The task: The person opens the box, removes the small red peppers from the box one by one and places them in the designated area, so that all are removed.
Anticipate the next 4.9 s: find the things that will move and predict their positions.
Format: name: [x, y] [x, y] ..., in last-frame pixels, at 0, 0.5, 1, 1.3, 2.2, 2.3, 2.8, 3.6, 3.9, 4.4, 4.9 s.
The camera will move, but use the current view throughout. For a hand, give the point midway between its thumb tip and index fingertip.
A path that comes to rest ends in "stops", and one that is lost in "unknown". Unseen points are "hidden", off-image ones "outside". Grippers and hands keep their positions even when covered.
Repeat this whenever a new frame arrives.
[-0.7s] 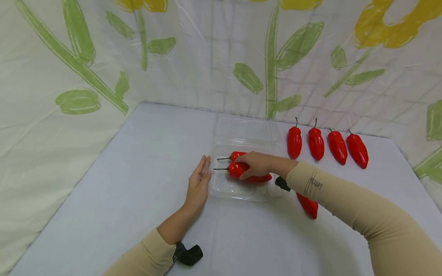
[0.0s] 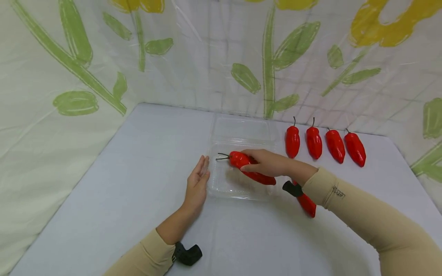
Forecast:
red pepper: [253, 169] [270, 161] [299, 163] [312, 167] [340, 180] [338, 181] [331, 187] stops
right hand: [236, 165] [257, 154] [290, 150] [306, 151] [340, 162] [338, 164] [329, 174] [329, 179] [328, 181] [329, 180] [332, 179]

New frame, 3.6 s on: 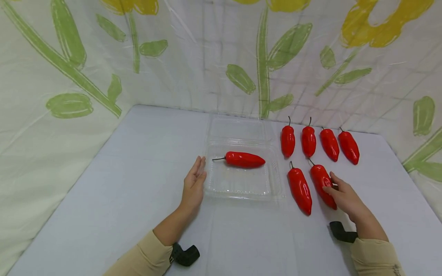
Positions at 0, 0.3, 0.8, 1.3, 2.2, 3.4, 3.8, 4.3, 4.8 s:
right hand: [324, 178] [323, 179] [324, 178] [327, 177] [309, 156] [254, 139] [237, 139] [227, 151] [234, 156]

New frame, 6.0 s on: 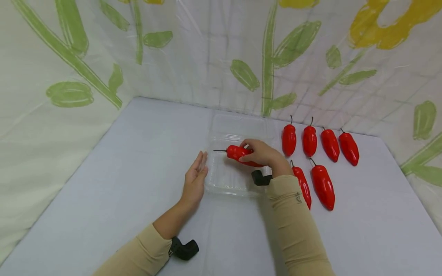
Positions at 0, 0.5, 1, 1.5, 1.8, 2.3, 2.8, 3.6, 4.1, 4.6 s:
red pepper: [245, 156] [257, 150] [285, 156] [314, 159] [330, 163] [353, 172] [354, 181] [349, 189] stops
right hand: [237, 155] [250, 148] [280, 152] [309, 153] [328, 156] [352, 166] [352, 175] [348, 181] unknown

